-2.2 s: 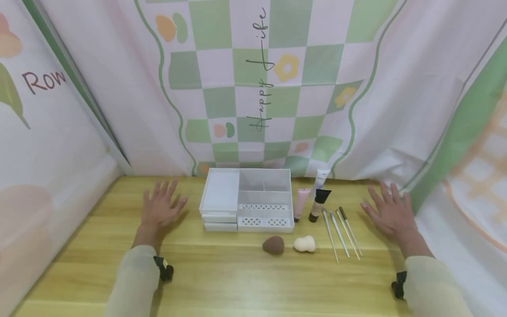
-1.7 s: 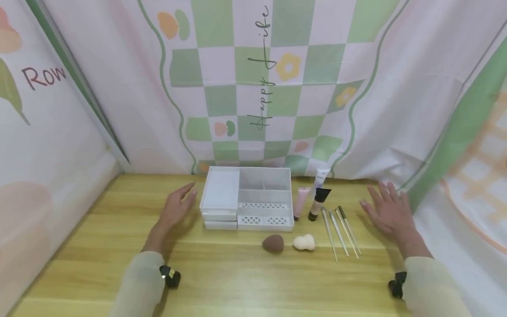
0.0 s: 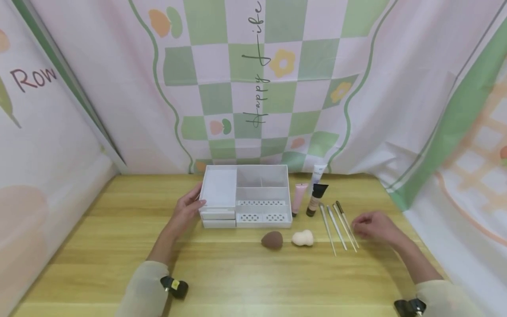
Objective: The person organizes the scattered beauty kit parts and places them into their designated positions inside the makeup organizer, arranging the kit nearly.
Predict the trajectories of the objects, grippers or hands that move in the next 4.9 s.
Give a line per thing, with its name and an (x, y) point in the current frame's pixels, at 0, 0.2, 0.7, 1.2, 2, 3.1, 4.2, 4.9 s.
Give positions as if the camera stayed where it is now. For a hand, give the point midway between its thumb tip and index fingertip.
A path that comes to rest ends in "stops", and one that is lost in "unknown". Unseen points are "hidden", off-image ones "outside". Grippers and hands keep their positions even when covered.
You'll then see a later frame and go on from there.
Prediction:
white makeup brush with dark tip: (348, 225) (348, 225) (348, 225) (348, 225) (350, 224) (352, 220) (351, 211) (349, 206)
right hand: (364, 227) (363, 232) (366, 236) (366, 236) (364, 238) (366, 232) (366, 222) (362, 216)

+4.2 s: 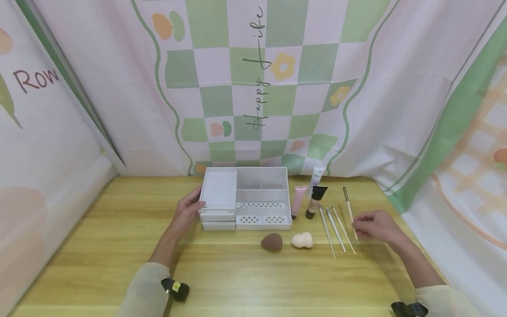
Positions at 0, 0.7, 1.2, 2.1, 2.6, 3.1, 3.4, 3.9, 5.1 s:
white makeup brush with dark tip: (350, 213) (348, 208) (344, 202) (329, 191) (321, 188) (312, 190) (305, 191) (291, 193) (259, 189)
right hand: (365, 224) (361, 218) (357, 214) (343, 205) (335, 203) (325, 204) (319, 204) (304, 207) (271, 201)

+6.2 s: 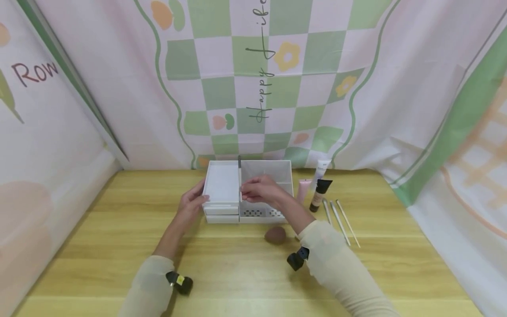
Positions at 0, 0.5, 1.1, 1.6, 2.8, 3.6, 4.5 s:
white makeup brush with dark tip: (241, 180) (231, 176) (226, 177) (227, 179) (226, 178) (223, 180) (216, 184)
right hand: (251, 189) (242, 186) (236, 188) (239, 191) (237, 193) (238, 196) (238, 188)

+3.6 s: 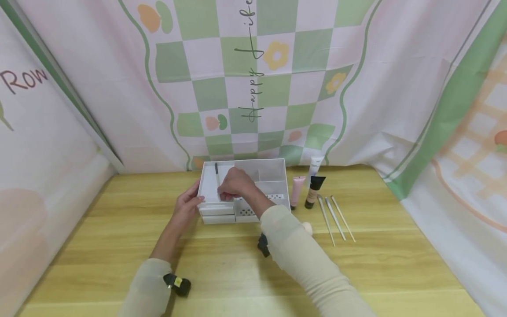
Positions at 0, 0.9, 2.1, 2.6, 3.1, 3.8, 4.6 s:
right hand: (233, 196) (232, 187) (251, 188) (265, 185) (282, 180) (311, 175) (342, 178)

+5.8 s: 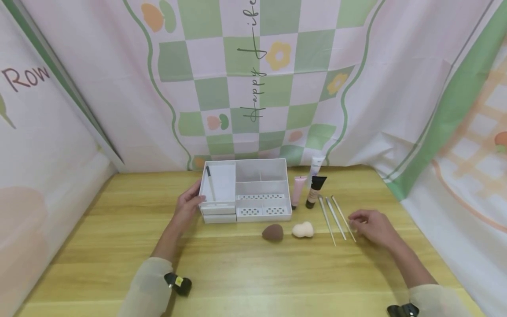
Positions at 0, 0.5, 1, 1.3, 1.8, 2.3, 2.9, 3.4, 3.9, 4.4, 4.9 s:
slim white makeup brush with small tip: (344, 219) (344, 219) (344, 219) (342, 218) (344, 217) (345, 217) (348, 214) (348, 212) (347, 205) (346, 197) (340, 192)
right hand: (359, 221) (360, 229) (360, 231) (361, 233) (360, 234) (361, 232) (362, 230) (362, 227) (361, 220) (357, 213) (351, 207)

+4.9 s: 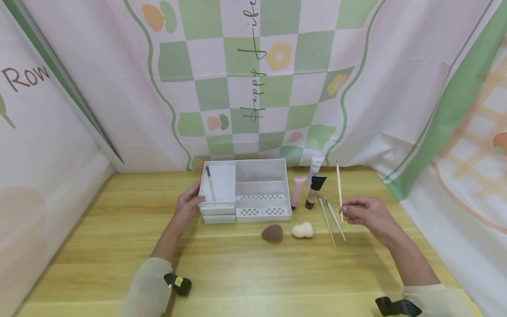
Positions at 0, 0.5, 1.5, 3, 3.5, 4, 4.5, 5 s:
slim white makeup brush with small tip: (340, 192) (335, 191) (319, 187) (290, 186) (279, 186) (266, 185) (253, 185) (243, 186)
right hand: (351, 207) (348, 206) (331, 203) (304, 202) (293, 200) (279, 198) (266, 198) (256, 195)

